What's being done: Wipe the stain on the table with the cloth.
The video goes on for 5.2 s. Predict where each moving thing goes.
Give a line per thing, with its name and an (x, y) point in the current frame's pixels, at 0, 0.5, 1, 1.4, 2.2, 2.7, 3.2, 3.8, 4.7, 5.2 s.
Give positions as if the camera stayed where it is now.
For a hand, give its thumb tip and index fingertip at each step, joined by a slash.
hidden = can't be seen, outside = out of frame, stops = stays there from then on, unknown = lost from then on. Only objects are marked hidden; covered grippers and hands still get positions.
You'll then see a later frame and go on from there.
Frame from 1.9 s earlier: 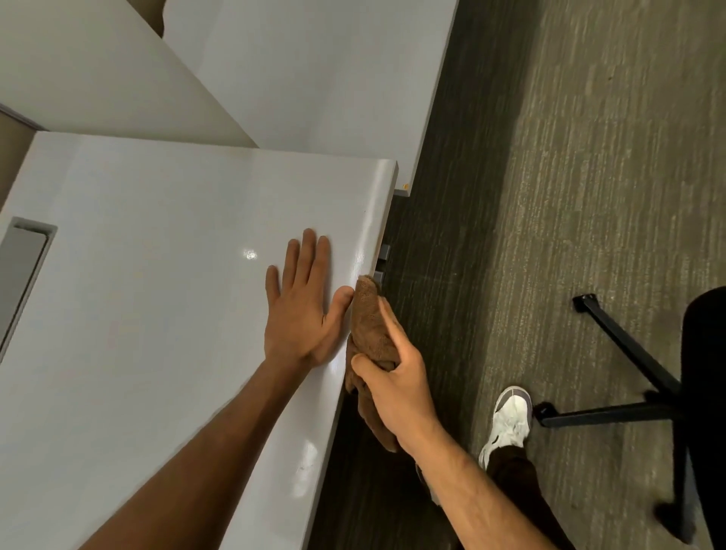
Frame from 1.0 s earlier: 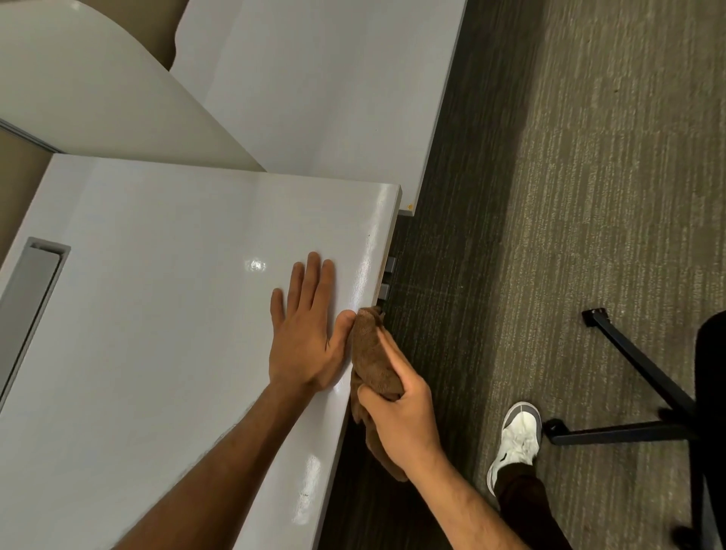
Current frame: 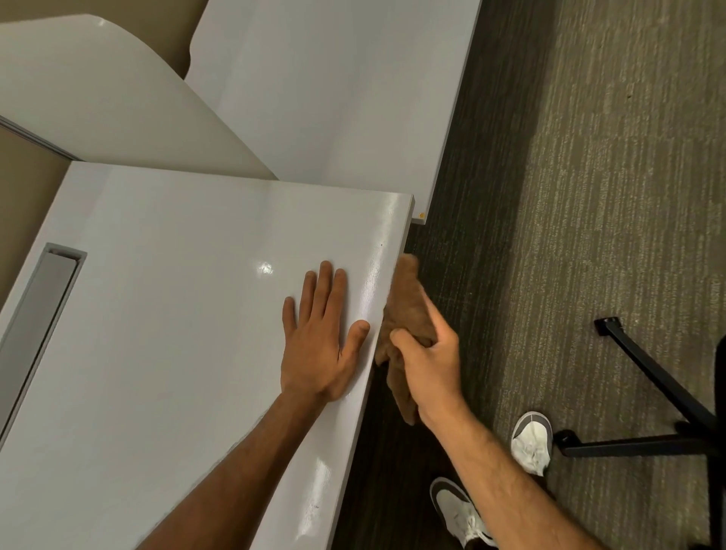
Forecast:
brown cloth: (405, 325) (387, 391) (403, 302) (408, 248) (399, 392) (409, 254) (375, 400) (408, 249) (381, 158) (347, 147)
left hand: (363, 317)/(336, 269) (359, 315)/(335, 269) (359, 315)/(336, 269) (359, 313)/(336, 269) (357, 314)/(335, 269) (352, 313)/(336, 269) (352, 313)/(336, 270) (353, 312)/(336, 270) (310, 226)/(264, 218) (309, 199)/(258, 204)
right hand: (391, 334)/(413, 283) (374, 401)/(386, 346) (397, 303)/(413, 258) (398, 259)/(422, 211) (393, 394)/(397, 343) (399, 263)/(416, 216) (361, 420)/(378, 359) (396, 255)/(410, 211) (394, 166)/(364, 136) (357, 146)/(321, 127)

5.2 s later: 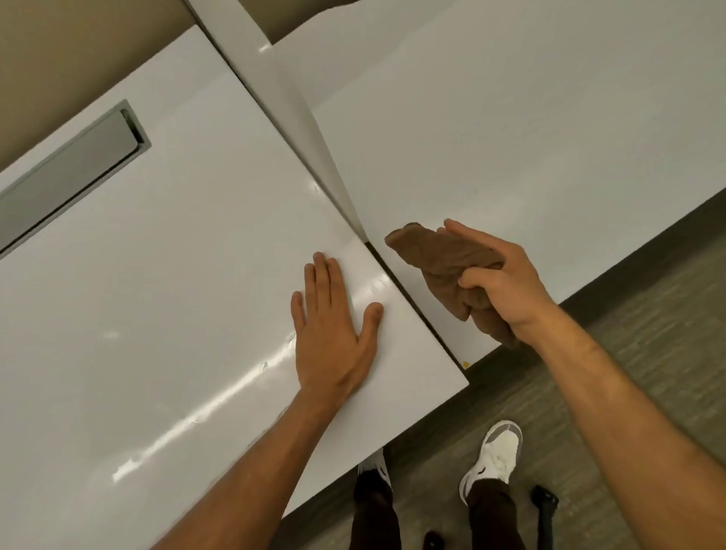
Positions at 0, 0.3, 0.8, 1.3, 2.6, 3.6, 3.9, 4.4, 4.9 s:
brown cloth: (450, 270) (401, 262) (413, 283) (469, 355) (431, 316) (389, 267) (429, 311) (475, 377) (388, 274)
right hand: (461, 276)/(443, 229) (413, 270)/(386, 235) (423, 300)/(399, 272) (478, 367)/(454, 335) (439, 315)/(423, 288) (383, 249)/(373, 234) (414, 295)/(409, 274) (462, 359)/(458, 340) (378, 255)/(370, 236)

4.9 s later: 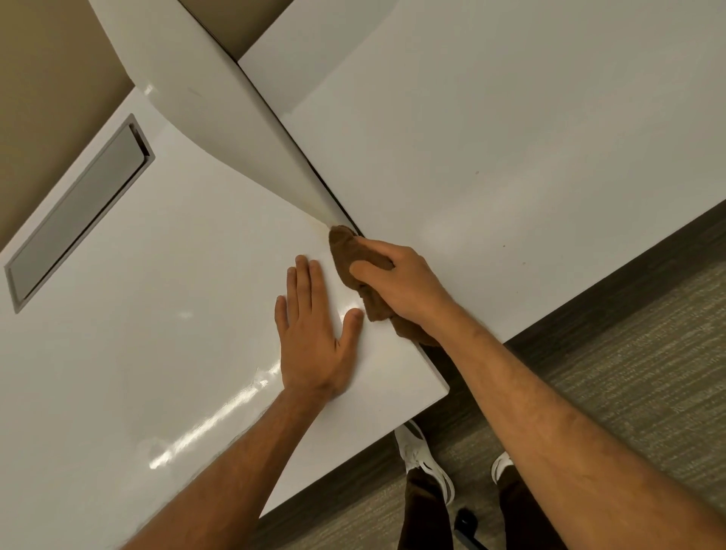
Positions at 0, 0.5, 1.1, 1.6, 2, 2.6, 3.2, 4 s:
brown cloth: (365, 278) (420, 359) (355, 329) (297, 240) (206, 197) (182, 382) (249, 381) (239, 542)
left hand: (353, 303)/(310, 263) (351, 306)/(310, 264) (241, 367)/(225, 320) (175, 399)/(149, 361) (176, 397)/(146, 361) (144, 404)/(121, 370) (167, 405)/(142, 370) (176, 522)/(173, 460)
right hand: (350, 261)/(348, 238) (409, 376)/(411, 329) (338, 385)/(347, 317) (284, 261)/(303, 225) (191, 220)/(198, 186) (206, 404)/(174, 393) (246, 419)/(236, 377) outside/(223, 534)

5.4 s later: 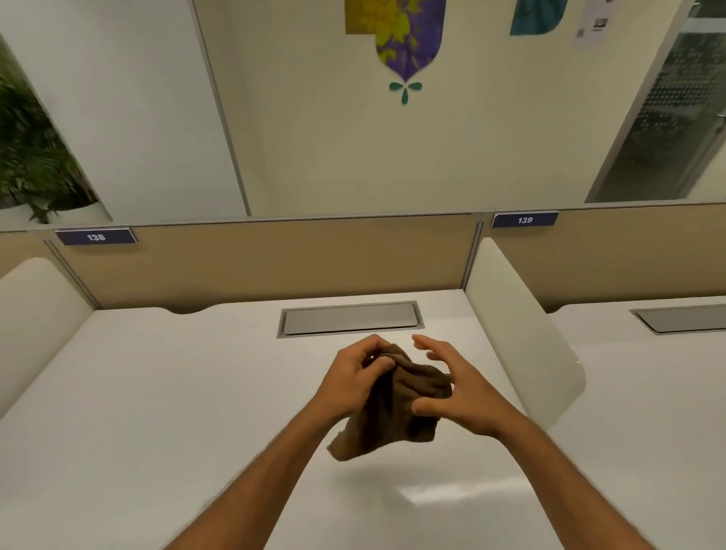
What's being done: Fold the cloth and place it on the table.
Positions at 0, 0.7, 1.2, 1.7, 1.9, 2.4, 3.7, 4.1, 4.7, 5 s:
brown cloth: (392, 403) (379, 350) (395, 338) (402, 327) (385, 348) (377, 348) (394, 299) (405, 309) (400, 330) (416, 334)
left hand: (390, 355)/(401, 357) (343, 301)/(353, 291) (349, 294)/(349, 284) (379, 319)/(345, 271) (366, 317)/(342, 273) (349, 324)/(346, 281) (348, 291)/(356, 282) (386, 317)/(375, 295) (369, 335)/(373, 303) (371, 301)/(383, 305)
right hand: (409, 405)/(409, 341) (394, 346)/(382, 334) (413, 307)/(425, 269) (423, 303)/(437, 250) (423, 327)/(426, 310) (408, 321)/(403, 302) (416, 273)/(400, 270) (422, 270)/(411, 274) (430, 325)/(432, 308) (449, 303)/(436, 305)

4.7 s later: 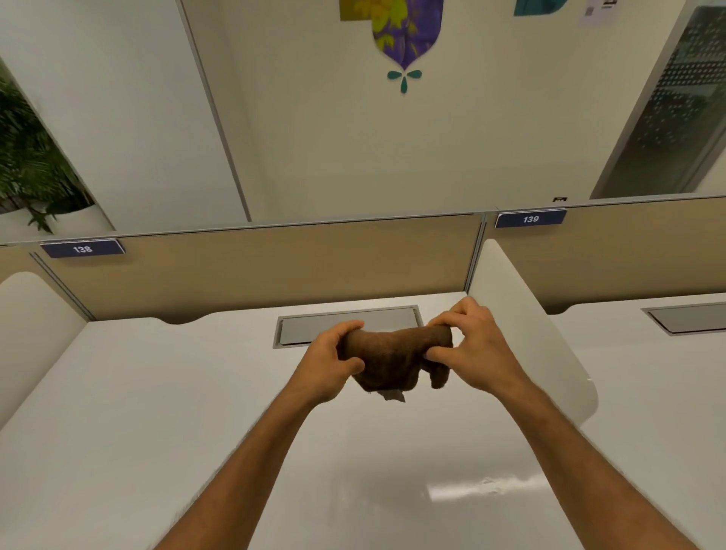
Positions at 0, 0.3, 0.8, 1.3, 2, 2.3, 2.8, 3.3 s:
brown cloth: (394, 356) (411, 362) (397, 348) (377, 365) (435, 364) (456, 357) (464, 369) (465, 370)
left hand: (360, 361)/(364, 325) (361, 325)/(374, 329) (369, 363)/(361, 326) (350, 356)/(386, 361) (421, 351)/(445, 357) (442, 370)/(451, 359) (467, 395)/(460, 380) (462, 390)/(452, 379)
right hand: (426, 352)/(428, 333) (446, 327)/(432, 330) (449, 339)/(417, 339) (350, 388)/(364, 351) (438, 352)/(454, 347) (460, 354)/(469, 339) (471, 374)/(475, 357) (462, 379)/(474, 361)

